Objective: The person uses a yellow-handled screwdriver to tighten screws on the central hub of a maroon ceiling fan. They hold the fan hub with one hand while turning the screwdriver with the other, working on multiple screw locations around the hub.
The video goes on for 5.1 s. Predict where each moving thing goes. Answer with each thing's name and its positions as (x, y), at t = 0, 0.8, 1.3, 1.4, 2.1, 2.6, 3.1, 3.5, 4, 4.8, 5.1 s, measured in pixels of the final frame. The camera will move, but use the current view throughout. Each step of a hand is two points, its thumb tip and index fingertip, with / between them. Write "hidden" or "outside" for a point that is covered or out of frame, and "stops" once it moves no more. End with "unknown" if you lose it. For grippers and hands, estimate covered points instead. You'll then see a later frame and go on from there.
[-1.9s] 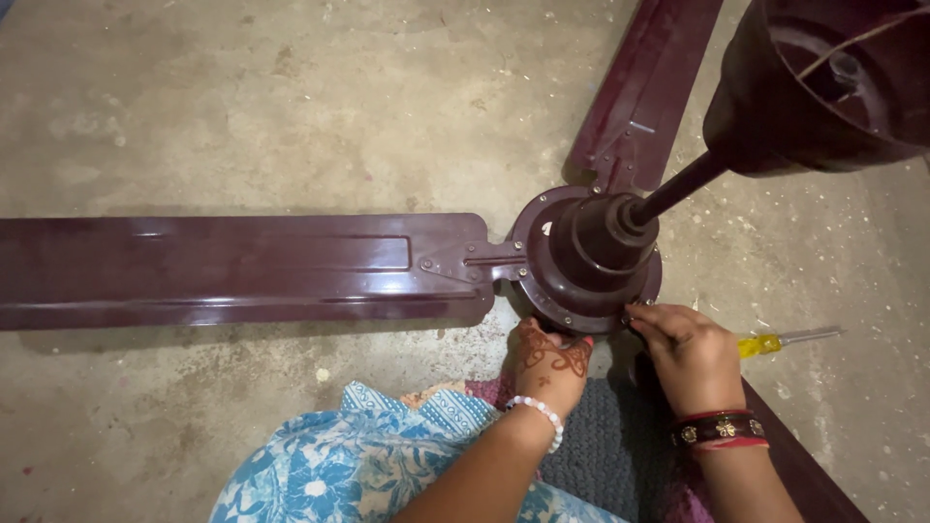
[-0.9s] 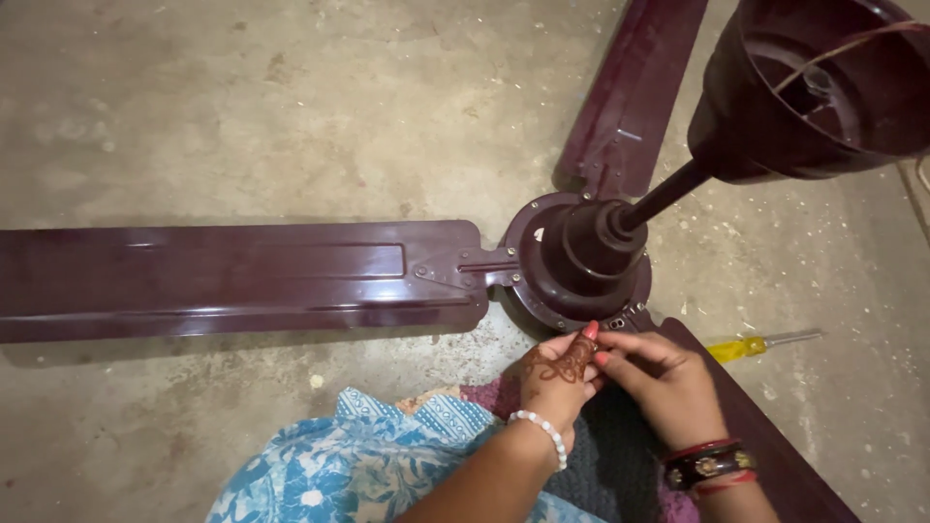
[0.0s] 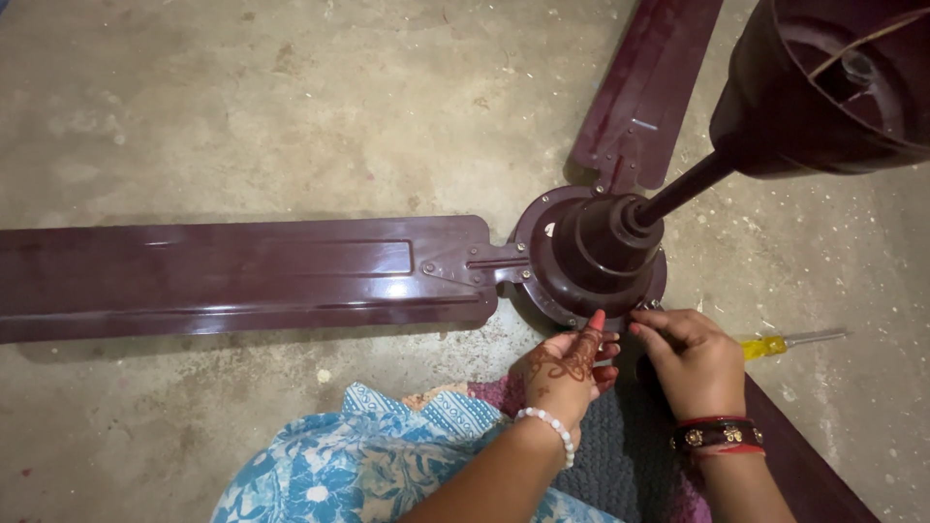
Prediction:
small metal screw: hidden hidden (605, 345) (605, 347) (666, 323) (639, 313) (634, 313) stops
left hand: (595, 326)/(612, 331) (599, 326)/(615, 334) (596, 323)/(612, 336) (599, 327)/(614, 339) (597, 340)/(608, 345) (578, 348)/(573, 329) (579, 348)/(582, 332) (579, 348)/(575, 328) (580, 347)/(582, 330) (580, 347)/(583, 335) (579, 346)/(587, 338)
right hand: (640, 329)/(640, 314) (647, 328)/(647, 316) (610, 372)/(619, 358) (606, 374)/(615, 357) (675, 335)/(677, 320) (649, 326)/(651, 310) (644, 324)/(645, 308) (643, 325)/(644, 310) (633, 327)/(636, 310) (632, 329)/(642, 313) (639, 325)/(637, 308)

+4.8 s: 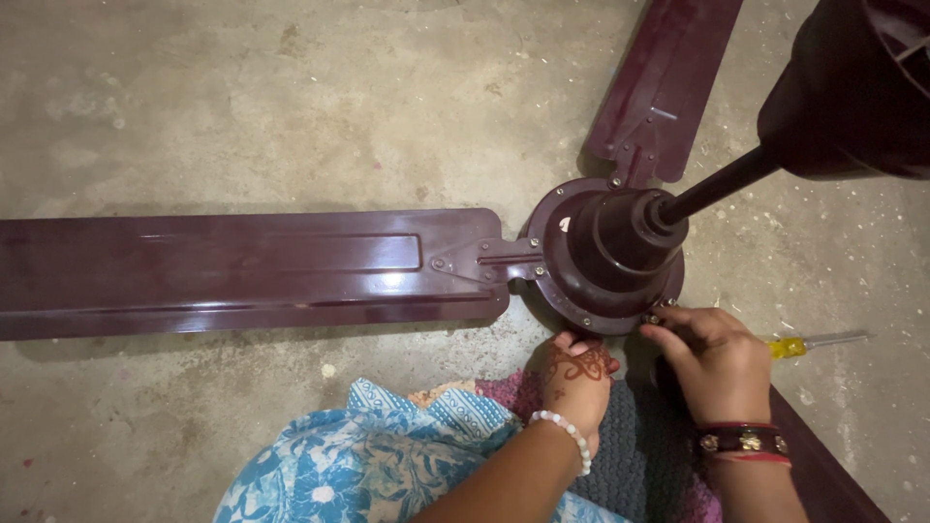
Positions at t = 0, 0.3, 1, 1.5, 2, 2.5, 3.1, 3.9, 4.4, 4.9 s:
yellow-handled screwdriver: (789, 347) (789, 347) (789, 347) (799, 363) outside outside outside outside (927, 392) outside
small metal screw: (654, 318) (652, 316) (677, 310) stops
left hand: (597, 347)/(600, 335) (596, 347)/(603, 338) (598, 344)/(599, 334) (608, 345)/(605, 341) (682, 392)/(692, 375) (785, 505)/(799, 483) (653, 354)/(620, 331) (612, 328)/(587, 302) (606, 330)/(560, 300) (614, 329)/(594, 309)
right hand: (652, 330)/(664, 314) (661, 326)/(659, 309) (702, 331)/(707, 300) (795, 370)/(783, 342) outside outside outside (912, 385)/outside (892, 384)/outside (871, 358)/(923, 300)

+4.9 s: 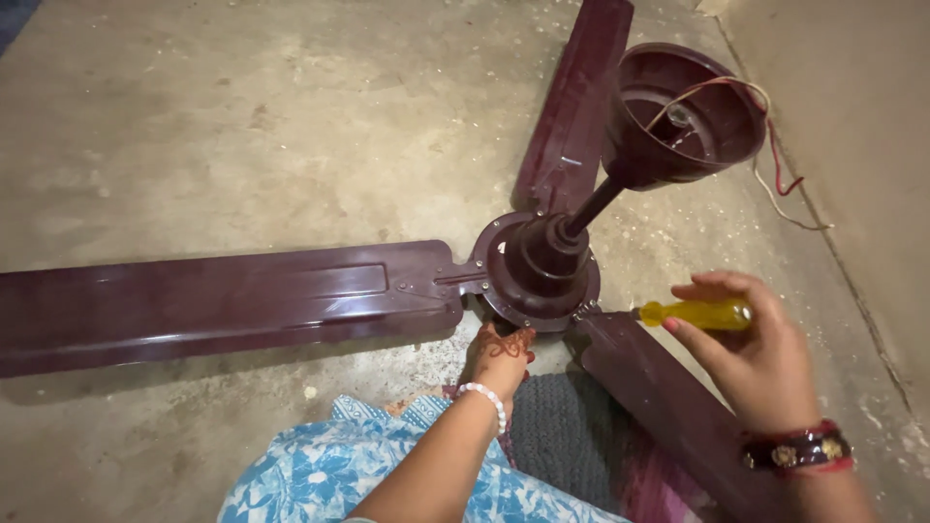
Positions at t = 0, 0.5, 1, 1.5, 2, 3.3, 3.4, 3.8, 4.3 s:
yellow-handled screwdriver: (666, 312) (664, 313) (649, 310) (650, 301) (641, 307) (665, 327) (674, 322) (686, 355) (677, 374)
left hand: (530, 333)/(516, 321) (527, 329)/(519, 319) (504, 329)/(507, 322) (519, 328)/(514, 322) (525, 328)/(515, 318) (523, 323)/(513, 313) (522, 323)/(513, 313) (515, 322)/(504, 315) (511, 324)/(495, 313)
right hand: (675, 323)/(698, 282) (693, 335)/(671, 298) (667, 316)/(665, 301) (662, 317)/(651, 284) (651, 311)/(665, 302) (675, 329)/(673, 321) (686, 326)/(688, 315) (692, 362)/(697, 349) (583, 335)/(579, 311)

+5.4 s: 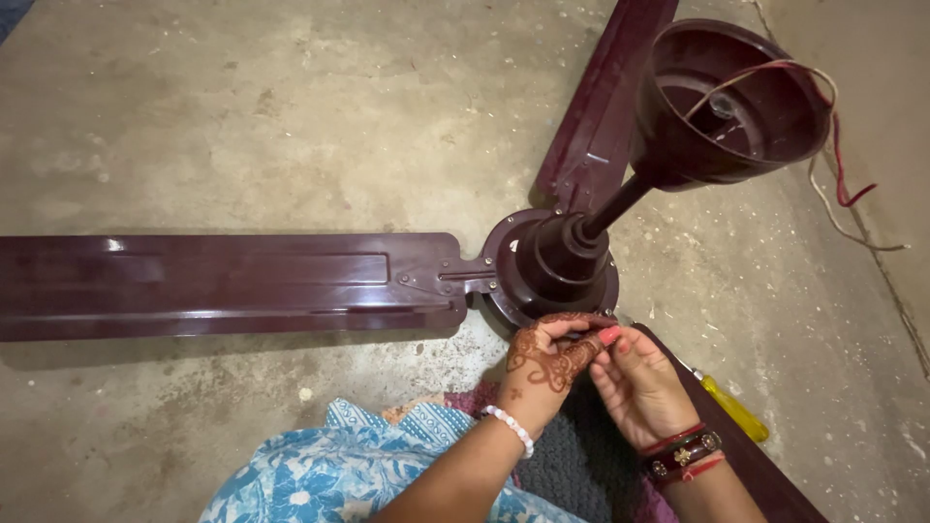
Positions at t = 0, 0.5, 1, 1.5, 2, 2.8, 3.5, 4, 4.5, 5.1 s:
yellow-handled screwdriver: (718, 392) (718, 392) (718, 392) (718, 392) hidden hidden hidden (736, 406) (751, 377) (892, 502)
small metal screw: (616, 334) (615, 325) (586, 324) (578, 325) (582, 324) (583, 329) (586, 330) (595, 320) stops
left hand: (602, 337)/(603, 322) (533, 337)/(525, 336) (502, 330)/(513, 329) (515, 337)/(504, 329) (524, 341)/(502, 326) (524, 343)/(500, 326) (518, 345)/(502, 330) (528, 337)/(514, 325) (534, 350)/(524, 337) (643, 412)/(650, 419)
right hand: (621, 340)/(609, 333) (623, 332)/(620, 322) (595, 332)/(589, 320) (588, 331)/(581, 320) (589, 335)/(585, 316) (592, 335)/(585, 320) (592, 330)/(586, 322) (716, 383)/(726, 369) (787, 403)/(793, 386) outside/(919, 452)

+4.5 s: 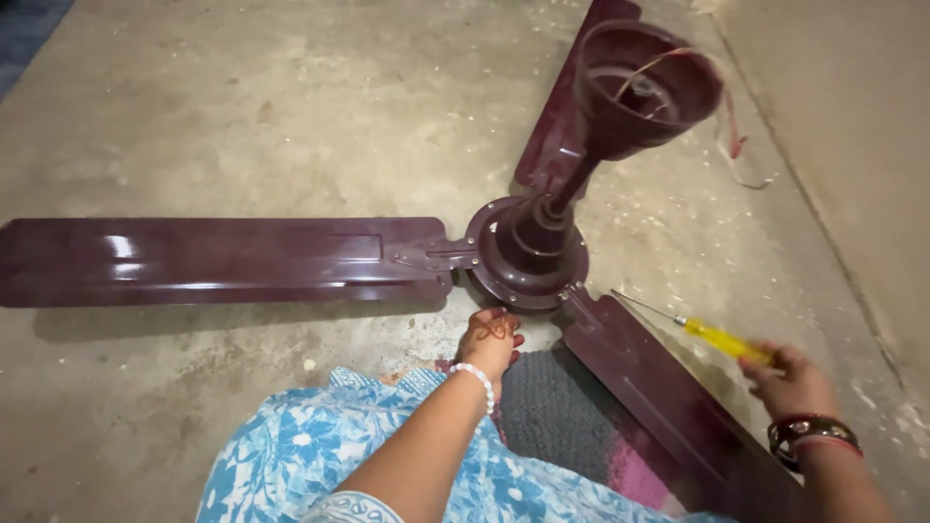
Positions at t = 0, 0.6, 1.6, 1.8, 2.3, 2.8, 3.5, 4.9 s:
yellow-handled screwdriver: (705, 333) (753, 374) (696, 269) (662, 266) (644, 265) (630, 255) (628, 255) (620, 243)
left hand: (514, 319)/(506, 310) (600, 353)/(609, 362) (535, 318)/(528, 315) (510, 319)/(503, 304) stops
right hand: (742, 359)/(748, 345) (855, 390)/(824, 370) (708, 265)/(710, 253) (670, 264)/(681, 250) (654, 264)/(660, 243) (637, 263)/(641, 234) (611, 252)/(697, 203) (662, 226)/(676, 182)

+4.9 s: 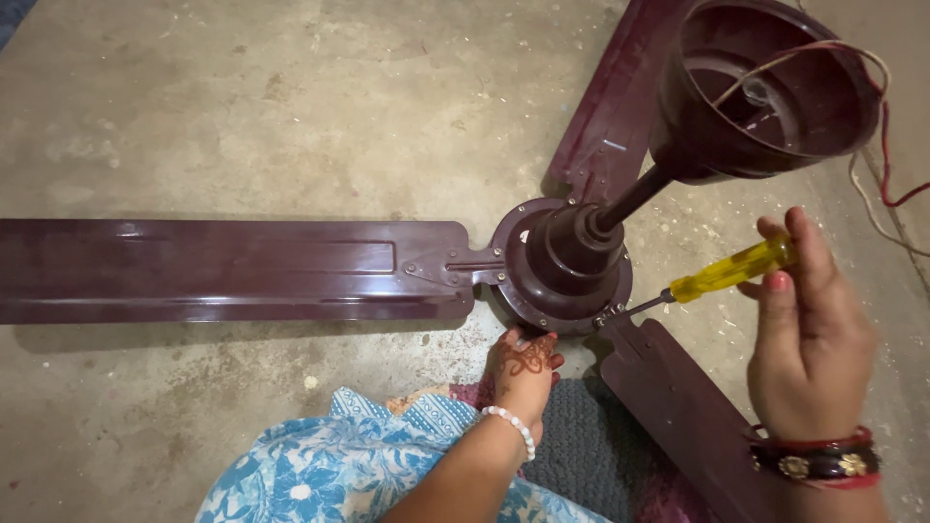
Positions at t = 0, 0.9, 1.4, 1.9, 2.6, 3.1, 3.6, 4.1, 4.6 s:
yellow-handled screwdriver: (700, 283) (691, 291) (703, 286) (693, 299) (720, 306) (705, 308) (705, 311) (713, 298) (708, 290)
right hand: (768, 272)/(795, 213) (745, 286)/(767, 242) (759, 279)/(797, 210) (730, 291)/(784, 281) (751, 316)/(782, 251) (735, 323)/(756, 264) (737, 324)/(754, 278) (738, 298)/(778, 270) (734, 275)/(799, 229)

